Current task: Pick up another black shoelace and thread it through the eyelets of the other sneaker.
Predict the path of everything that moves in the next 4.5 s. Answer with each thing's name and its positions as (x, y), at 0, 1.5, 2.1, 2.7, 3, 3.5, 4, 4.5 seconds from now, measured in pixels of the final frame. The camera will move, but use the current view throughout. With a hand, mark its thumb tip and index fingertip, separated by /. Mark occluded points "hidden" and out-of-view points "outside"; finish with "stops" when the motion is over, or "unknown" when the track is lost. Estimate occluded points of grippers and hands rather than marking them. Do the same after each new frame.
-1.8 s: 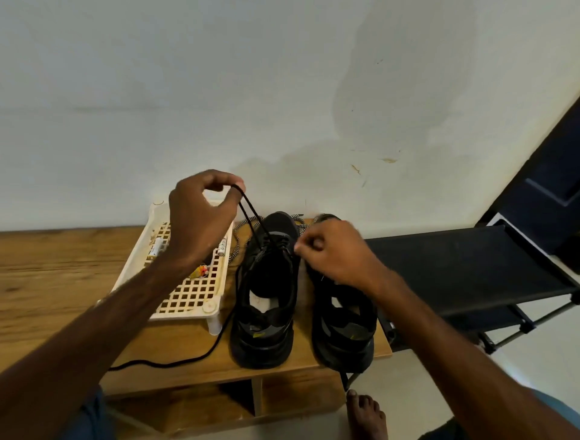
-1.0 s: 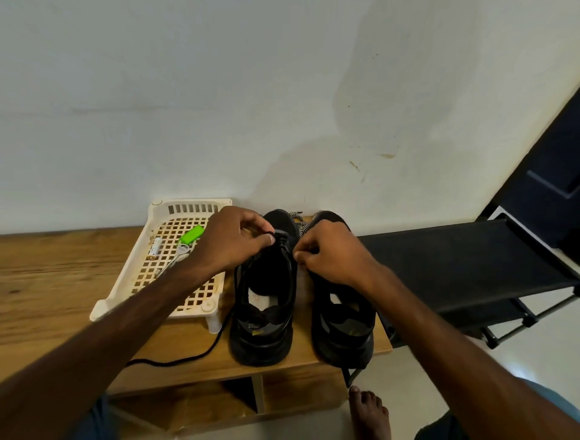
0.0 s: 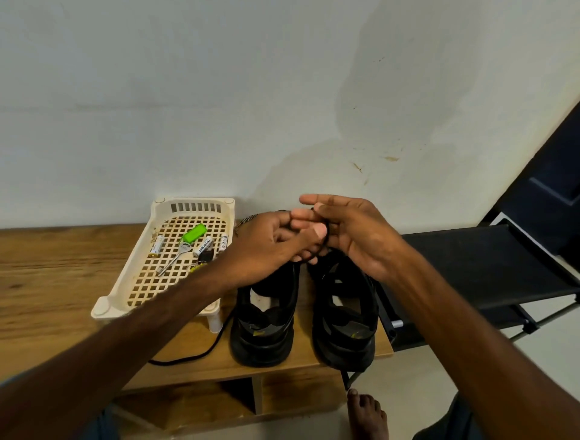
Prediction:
black shoelace: (324, 232) (269, 244) (267, 248) (268, 246) (269, 247) (267, 247) (262, 251) (263, 255)
left hand: (319, 230)/(319, 229) (273, 266)/(260, 255) (266, 259)/(262, 251) (265, 258)/(267, 249) (270, 259)/(265, 253) (267, 261)/(264, 253) (254, 255)/(256, 255) (256, 264)/(259, 256)
right hand: (317, 209)/(302, 203) (282, 242)/(279, 236) (273, 258)/(273, 255) (274, 259)/(271, 258) (277, 259)/(273, 261) (269, 260)/(269, 260) (266, 267)/(266, 259) (269, 260)/(268, 261)

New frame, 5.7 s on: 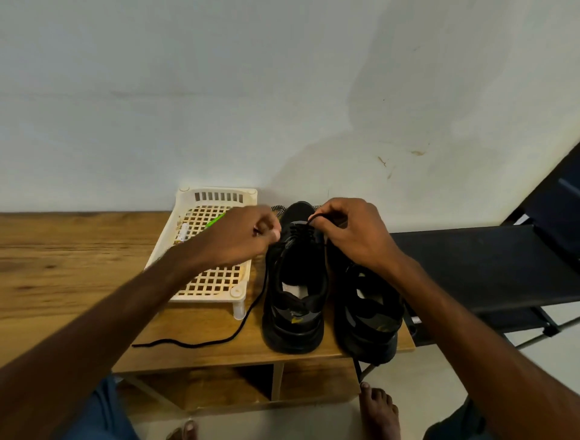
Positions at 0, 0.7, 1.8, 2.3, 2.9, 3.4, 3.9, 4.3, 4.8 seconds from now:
black shoelace: (295, 234) (281, 221) (289, 236) (295, 240) (307, 197) (292, 231) (327, 218) (318, 227) (311, 238)
left hand: (274, 232)/(278, 232) (271, 195)/(279, 212) (285, 234)/(269, 250) (280, 255)/(279, 243) (297, 176)/(315, 173) (251, 177)/(261, 195) (324, 217)/(330, 196) (320, 216)/(324, 210) (308, 245)/(310, 243)
right hand: (313, 218)/(312, 219) (295, 253)/(305, 235) (311, 248)/(316, 233) (310, 250)/(313, 234) (317, 200)/(291, 210) (343, 232)/(325, 227) (334, 225)/(322, 221) (326, 216)/(328, 217) (313, 245)/(315, 240)

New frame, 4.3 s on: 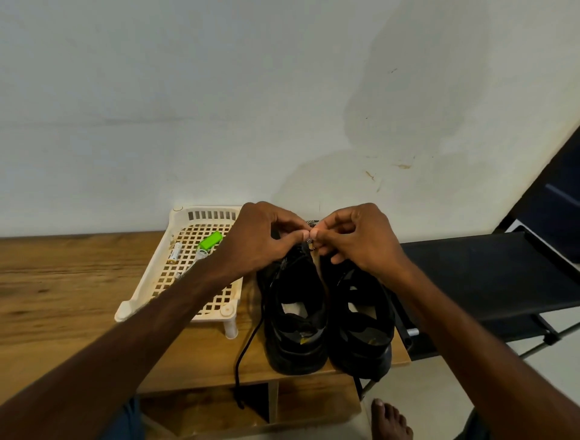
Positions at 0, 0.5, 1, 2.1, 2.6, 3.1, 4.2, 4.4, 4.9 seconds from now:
black shoelace: (306, 243) (301, 254) (303, 257) (307, 256) (308, 257) (320, 248) (307, 248) (302, 248) (297, 249)
left hand: (307, 232)/(311, 226) (298, 261)/(300, 259) (302, 264)/(304, 260) (306, 263)/(305, 260) (308, 266)/(305, 257) (301, 273)/(312, 249) (295, 248)/(295, 245) (297, 256)/(297, 248) (296, 268)/(283, 252)
right hand: (313, 232)/(316, 232) (303, 261)/(305, 256) (308, 261)/(311, 263) (320, 256)/(313, 259) (319, 262)/(315, 259) (337, 230)/(328, 234) (323, 243)/(320, 249) (319, 250)/(318, 261) (339, 236)/(335, 242)

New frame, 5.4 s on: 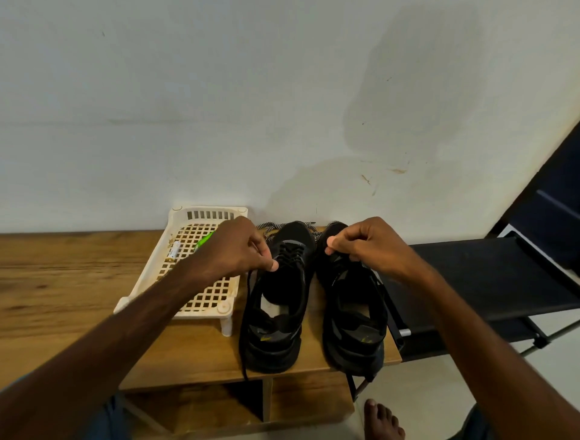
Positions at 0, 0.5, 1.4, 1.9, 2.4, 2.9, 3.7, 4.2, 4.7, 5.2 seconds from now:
black shoelace: (290, 254) (298, 206) (287, 257) (295, 245) (304, 256) (297, 250) (289, 250) (292, 251) (288, 257) (284, 259)
left hand: (280, 264)/(273, 258) (321, 253)/(328, 248) (278, 222)/(285, 229) (290, 252)/(294, 249) (295, 254)/(302, 252) (288, 245)/(292, 249) (291, 259)/(295, 251) (291, 256)/(295, 254) (285, 255)/(286, 269) (285, 253)/(284, 261)
right hand: (330, 240)/(326, 251) (310, 173)/(298, 174) (353, 158)/(334, 182) (300, 249)/(303, 247) (311, 256)/(309, 258) (306, 259)/(304, 259) (298, 246)/(297, 250) (292, 248)/(297, 252) (294, 253)/(291, 256) (283, 261)/(287, 268)

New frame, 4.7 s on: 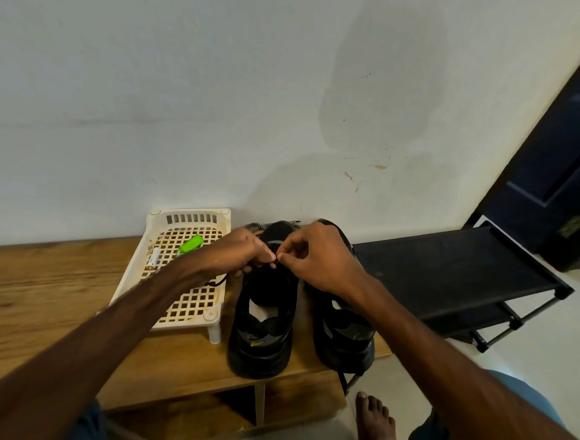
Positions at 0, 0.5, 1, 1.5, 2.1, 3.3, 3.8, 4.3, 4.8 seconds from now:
black shoelace: (275, 258) (272, 261) (276, 256) (283, 256) (278, 258) (273, 259) (274, 259) (278, 230) (255, 241)
left hand: (272, 257)/(274, 270) (272, 254)/(271, 262) (273, 249)/(273, 258) (274, 250)/(274, 259) (278, 253)/(272, 257) (271, 262)/(263, 265) (264, 260)/(253, 272) (287, 238)/(273, 248) (253, 210)/(263, 230)
right hand: (281, 254)/(279, 257) (271, 262)/(275, 270) (287, 246)/(289, 256) (321, 241)/(328, 257) (280, 258)/(285, 260) (281, 275)/(286, 268) (288, 268)/(292, 272) (278, 214)/(271, 220) (259, 256)/(254, 239)

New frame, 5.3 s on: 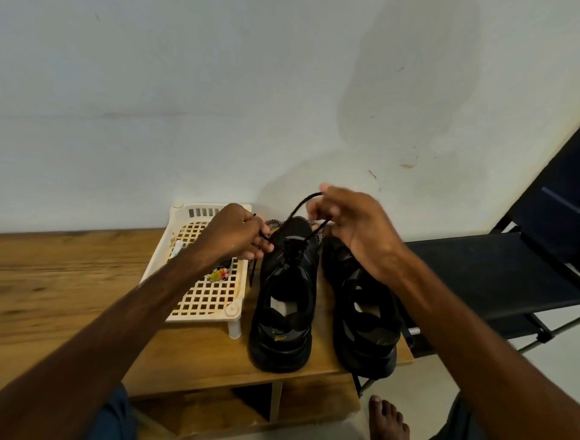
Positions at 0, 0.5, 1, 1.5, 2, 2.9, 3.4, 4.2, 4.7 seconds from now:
black shoelace: (292, 231) (293, 252) (292, 260) (295, 258) (288, 259) (301, 258) (297, 257) stops
left hand: (261, 220)/(268, 234) (253, 227)/(247, 241) (283, 247)/(295, 245) (290, 259)/(297, 250) (293, 246)/(282, 265) (297, 269)/(296, 259) (292, 258)/(301, 253) (294, 258)/(302, 251) (291, 264)/(296, 263)
right hand: (323, 186)/(327, 213) (317, 240)/(314, 240) (288, 279)/(297, 262) (302, 257)/(301, 258) (285, 272)/(289, 277) (311, 249)/(306, 251) (308, 258)/(303, 260) (294, 249)/(301, 254) (296, 215)/(298, 216)

